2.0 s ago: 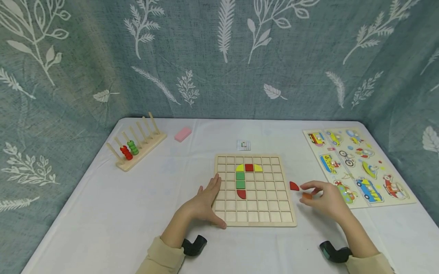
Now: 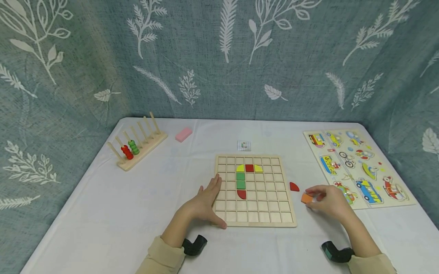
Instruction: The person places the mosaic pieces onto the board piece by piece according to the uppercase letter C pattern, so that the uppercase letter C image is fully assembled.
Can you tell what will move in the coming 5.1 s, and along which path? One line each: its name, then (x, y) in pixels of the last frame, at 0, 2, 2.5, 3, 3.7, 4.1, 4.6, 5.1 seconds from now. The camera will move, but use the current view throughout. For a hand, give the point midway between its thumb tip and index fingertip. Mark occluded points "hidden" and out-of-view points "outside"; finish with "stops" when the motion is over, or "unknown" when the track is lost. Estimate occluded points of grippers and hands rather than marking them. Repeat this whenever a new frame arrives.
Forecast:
orange square mosaic piece: (307, 199) (286, 192) (273, 193) (263, 194) (254, 195) stops
right hand: (294, 197) (275, 190) (262, 190) (253, 191) (243, 193) stops

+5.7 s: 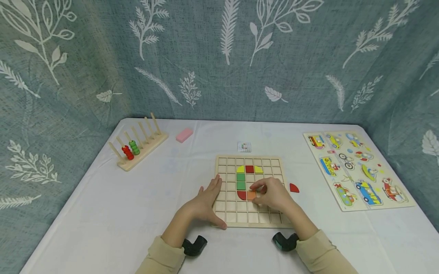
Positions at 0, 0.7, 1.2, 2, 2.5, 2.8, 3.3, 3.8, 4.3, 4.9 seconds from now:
right hand: (242, 194) (252, 191) (264, 187) (279, 184) (280, 185) (279, 185) (281, 186) (285, 191) stops

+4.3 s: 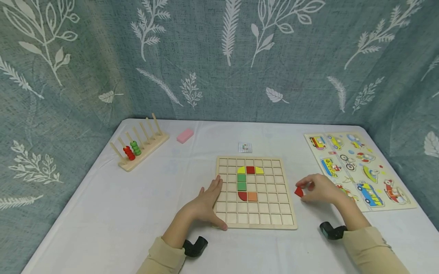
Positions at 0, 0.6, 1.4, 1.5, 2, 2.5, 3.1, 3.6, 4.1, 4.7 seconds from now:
red quarter-circle mosaic piece: (299, 193) (300, 191) (300, 192) (299, 192) (293, 193) (287, 193) (277, 195) (269, 194) (264, 195) (263, 195)
right hand: (287, 192) (288, 191) (288, 191) (288, 191) (283, 192) (276, 193) (267, 194) (259, 194) (255, 194) (254, 195)

